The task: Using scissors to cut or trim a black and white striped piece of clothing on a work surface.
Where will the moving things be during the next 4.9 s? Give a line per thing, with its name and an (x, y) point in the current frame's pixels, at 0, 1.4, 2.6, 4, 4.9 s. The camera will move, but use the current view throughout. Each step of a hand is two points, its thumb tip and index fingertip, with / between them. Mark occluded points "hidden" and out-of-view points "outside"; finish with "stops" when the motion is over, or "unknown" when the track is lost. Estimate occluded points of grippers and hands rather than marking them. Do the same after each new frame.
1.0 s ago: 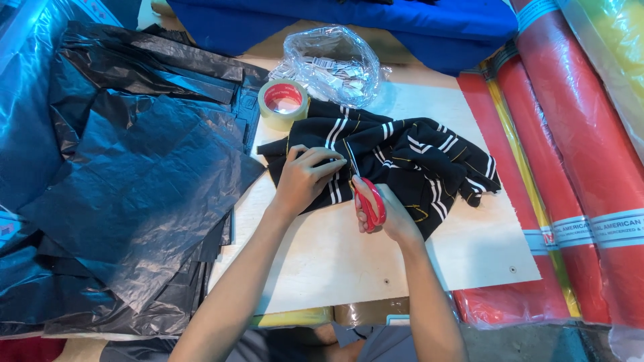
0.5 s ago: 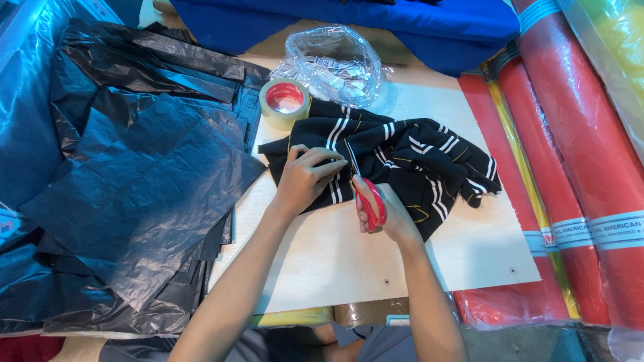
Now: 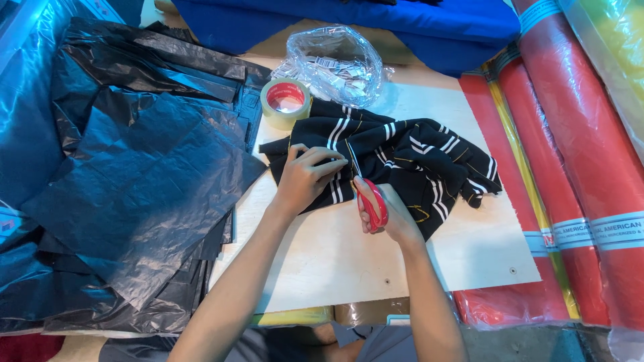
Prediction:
red-handled scissors: (365, 191) (367, 194) (364, 191) (374, 192) (366, 206)
black garment with white stripes: (388, 163) (389, 163) (387, 165) (380, 163) (369, 159)
left hand: (335, 167)/(345, 162) (335, 163)/(337, 158) (339, 172)/(340, 170) (343, 185)/(333, 147) (323, 167)/(326, 164)
right hand: (370, 192)/(360, 201) (361, 194)/(358, 205) (355, 185)/(358, 208) (377, 165)/(365, 198) (362, 190)/(359, 222)

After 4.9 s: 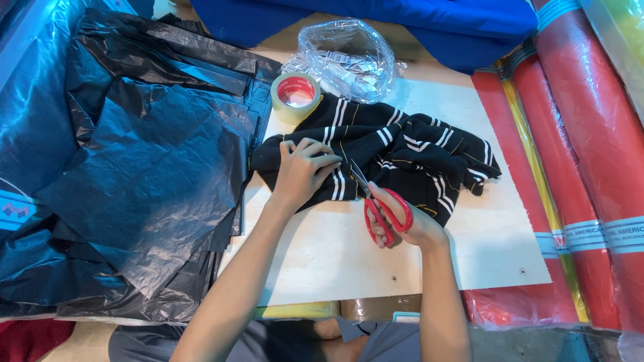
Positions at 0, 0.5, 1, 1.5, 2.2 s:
right hand: (373, 187)/(369, 220) (381, 187)/(379, 224) (373, 183)/(367, 218) (369, 184)/(363, 214) (366, 200)/(364, 211)

